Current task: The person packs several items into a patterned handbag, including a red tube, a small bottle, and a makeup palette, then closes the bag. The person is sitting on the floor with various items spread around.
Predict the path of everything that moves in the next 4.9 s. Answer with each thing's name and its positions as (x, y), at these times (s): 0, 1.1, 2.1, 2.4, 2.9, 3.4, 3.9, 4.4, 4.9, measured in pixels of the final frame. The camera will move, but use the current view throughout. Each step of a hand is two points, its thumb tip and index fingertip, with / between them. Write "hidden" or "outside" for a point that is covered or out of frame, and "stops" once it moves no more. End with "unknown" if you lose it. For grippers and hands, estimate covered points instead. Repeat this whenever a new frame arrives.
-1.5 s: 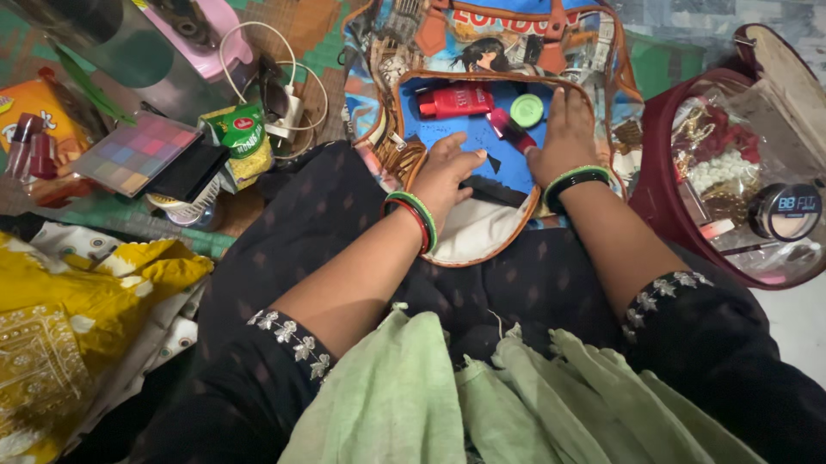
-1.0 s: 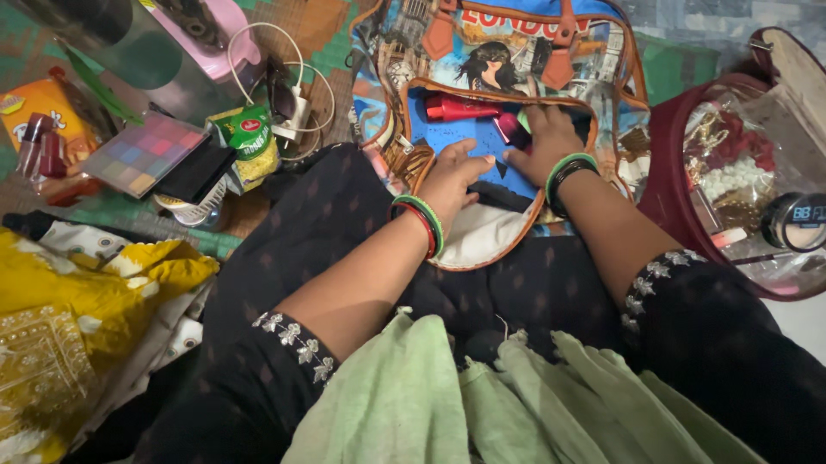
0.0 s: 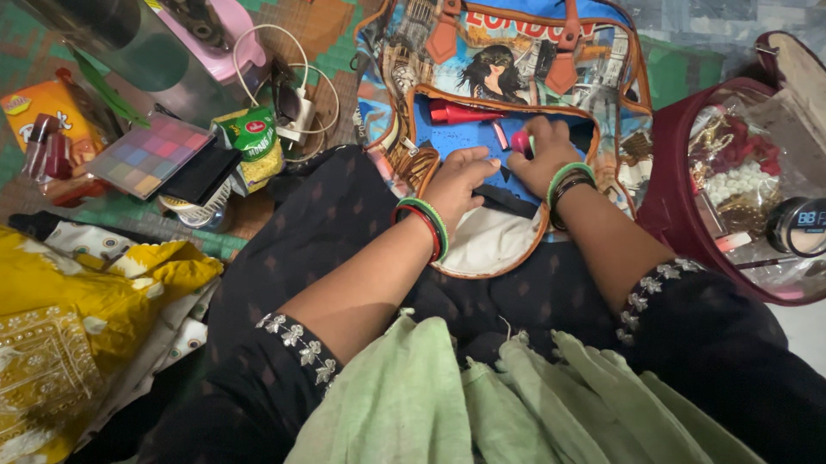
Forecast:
small green jar: hidden hidden hidden (551, 186) (671, 189) (743, 208) (735, 186) (759, 141) (701, 110)
small red bottle with pink cap: (521, 142) (522, 133) (527, 151) (555, 150) (705, 150) (798, 181) (783, 162) (748, 182) (697, 149)
thin pink cosmetic stick: (499, 135) (499, 135) (486, 144) (511, 133) (660, 108) (770, 137) hidden hidden hidden
right hand: (511, 158)/(527, 130) (508, 147)/(522, 133) (512, 173)/(521, 172) (529, 165)/(533, 166) (661, 156)/(657, 161) (751, 176)/(777, 187) (742, 152)/(741, 161) (786, 142)/(762, 134) (759, 152)/(777, 130)

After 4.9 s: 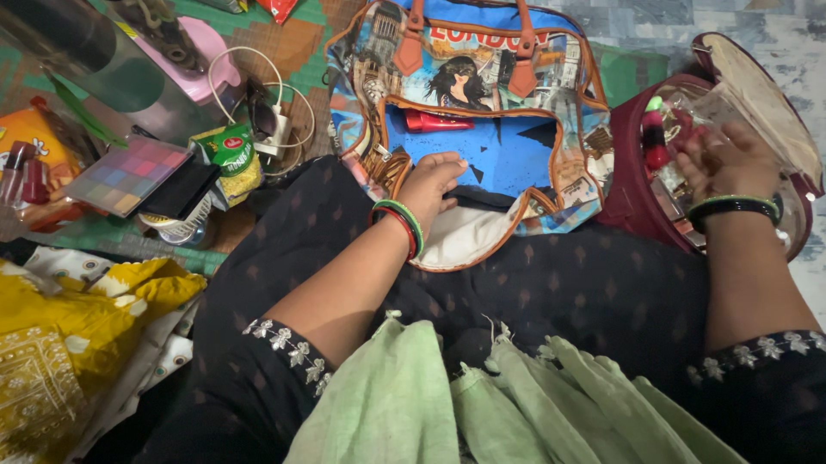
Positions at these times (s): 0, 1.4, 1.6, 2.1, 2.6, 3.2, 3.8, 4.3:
red cosmetic tube: (438, 122) (438, 122) (438, 122) (438, 122) (438, 122) (428, 121) (460, 143) (595, 104)
right hand: (711, 142)/(726, 121) (545, 156)/(532, 146) (509, 168)/(498, 145) (479, 158)/(483, 111) (477, 128)/(490, 71) (436, 156)/(436, 98) (466, 172)/(479, 149) (582, 126)/(588, 124)

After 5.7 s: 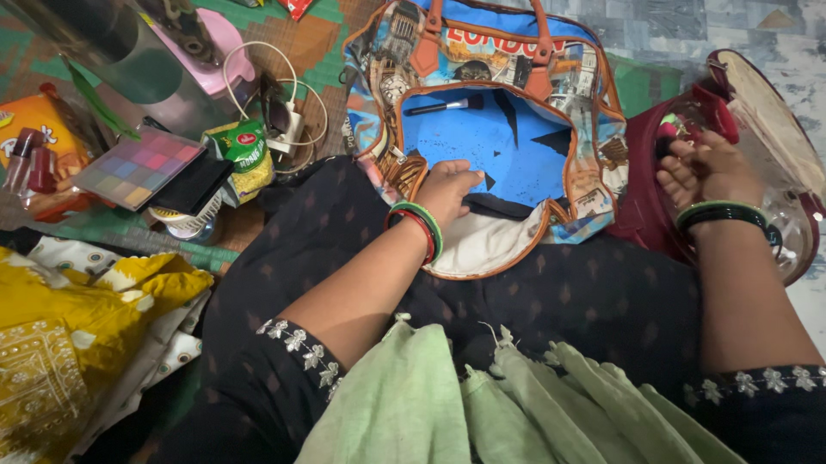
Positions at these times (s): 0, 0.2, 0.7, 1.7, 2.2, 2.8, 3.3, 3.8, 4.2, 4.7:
black makeup brush: (444, 106) (444, 106) (444, 106) (444, 106) (444, 106) (444, 106) (448, 131) (451, 152) (470, 152) (659, 145)
left hand: (480, 174)/(467, 165) (481, 174)/(468, 166) (477, 176)/(466, 167) (476, 177)/(466, 169) (475, 176)/(465, 168) (483, 196)/(463, 175) stops
right hand: (701, 152)/(705, 133) (708, 145)/(715, 132) (670, 137)/(710, 99) (667, 125)/(702, 111) (650, 121)/(661, 99) (477, 167)/(459, 135) (453, 131)/(438, 96) (469, 169)/(469, 154) (493, 165)/(490, 164) (665, 169)/(663, 169)

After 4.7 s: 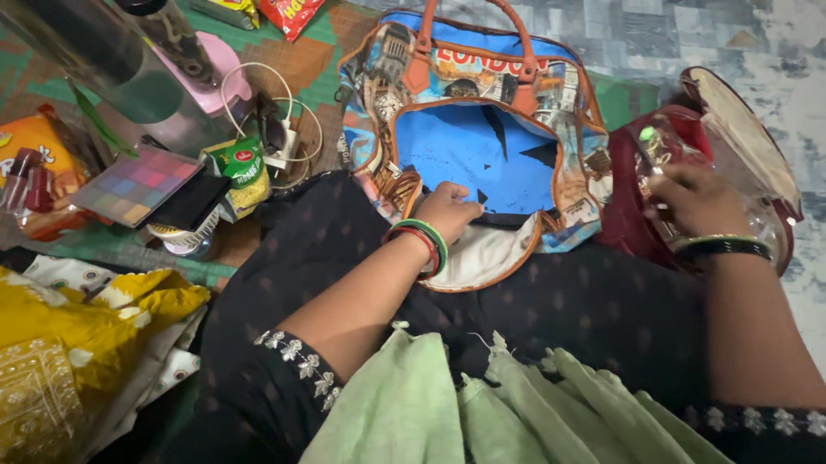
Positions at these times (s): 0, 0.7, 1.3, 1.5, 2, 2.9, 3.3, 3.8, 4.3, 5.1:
black makeup brush: (647, 159) (771, 198) hidden hidden hidden hidden hidden hidden hidden hidden
left hand: (481, 207)/(463, 192) (480, 209)/(465, 196) (479, 211)/(465, 197) (480, 210)/(466, 197) (490, 209)/(473, 191) (485, 210)/(473, 186) (474, 204)/(465, 178) (353, 192)/(345, 162) (137, 209)/(135, 202) (141, 179)/(142, 176)
right hand: (653, 182)/(651, 182) (774, 230)/(783, 214) (778, 217)/(810, 195) (782, 212)/(791, 195) (674, 178)/(662, 177) (499, 222)/(490, 202) (493, 226)/(482, 208) (448, 243)/(440, 223) (381, 254)/(366, 239) (363, 278)/(351, 266)

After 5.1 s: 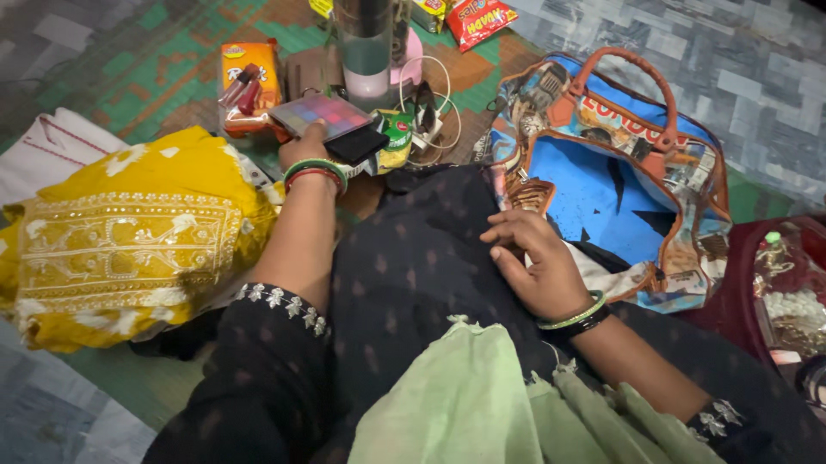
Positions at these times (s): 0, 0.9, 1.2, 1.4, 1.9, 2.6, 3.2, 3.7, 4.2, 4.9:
colorful eyeshadow palette: (320, 117) (312, 120) (339, 123) (386, 132) (494, 178) (573, 210) (653, 226) (736, 233) outside outside
black blush palette: (356, 144) (341, 173) (363, 186) (397, 205) (470, 252) (533, 281) (596, 296) (676, 299) (749, 306) (784, 329)
left hand: (320, 120)/(317, 118) (290, 139)/(297, 132) (309, 149)/(319, 129) (345, 153)/(358, 134) (440, 183)/(460, 170) (507, 210)/(515, 198) (575, 231)/(574, 216) (644, 261)/(647, 227) (728, 314)/(728, 261) (749, 334)/(736, 297)
right hand: (495, 253)/(490, 239) (494, 247)/(489, 234) (491, 238)/(486, 208) (499, 228)/(489, 193) (542, 233)/(515, 202) (604, 251)/(581, 227) (662, 264)/(647, 238) (743, 270)/(725, 247) (824, 295)/(821, 280) outside

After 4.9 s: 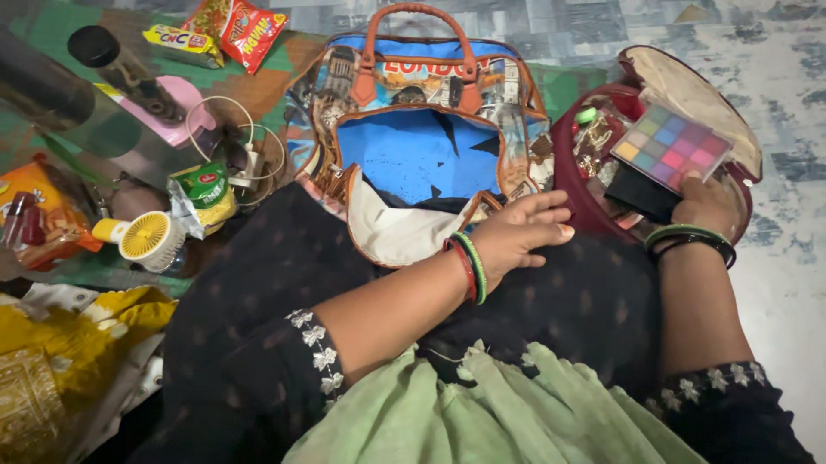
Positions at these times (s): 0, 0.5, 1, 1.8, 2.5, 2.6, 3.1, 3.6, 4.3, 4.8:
colorful eyeshadow palette: (671, 150) (638, 143) (668, 151) (691, 161) stops
black blush palette: (641, 193) (617, 186) (615, 153) (620, 150) (616, 137) (613, 130) (622, 124) (610, 126) (603, 136) (603, 136)
left hand: (568, 233)/(563, 196) (541, 231)/(543, 206) (525, 230)/(528, 207) (515, 227)/(520, 207) (512, 224)/(517, 207) (511, 222)/(517, 208) (509, 226)/(514, 208) (507, 219)/(514, 201) (415, 184)/(423, 163) (360, 191)/(370, 171)
right hand: (692, 174)/(691, 176) (653, 165)/(656, 177) (681, 187)/(670, 185) (653, 168)/(664, 146) (618, 163)/(654, 155) (624, 155)/(655, 145) (603, 174)/(609, 150) (589, 179)/(580, 154) (526, 181)/(519, 158) (459, 220)/(441, 194)

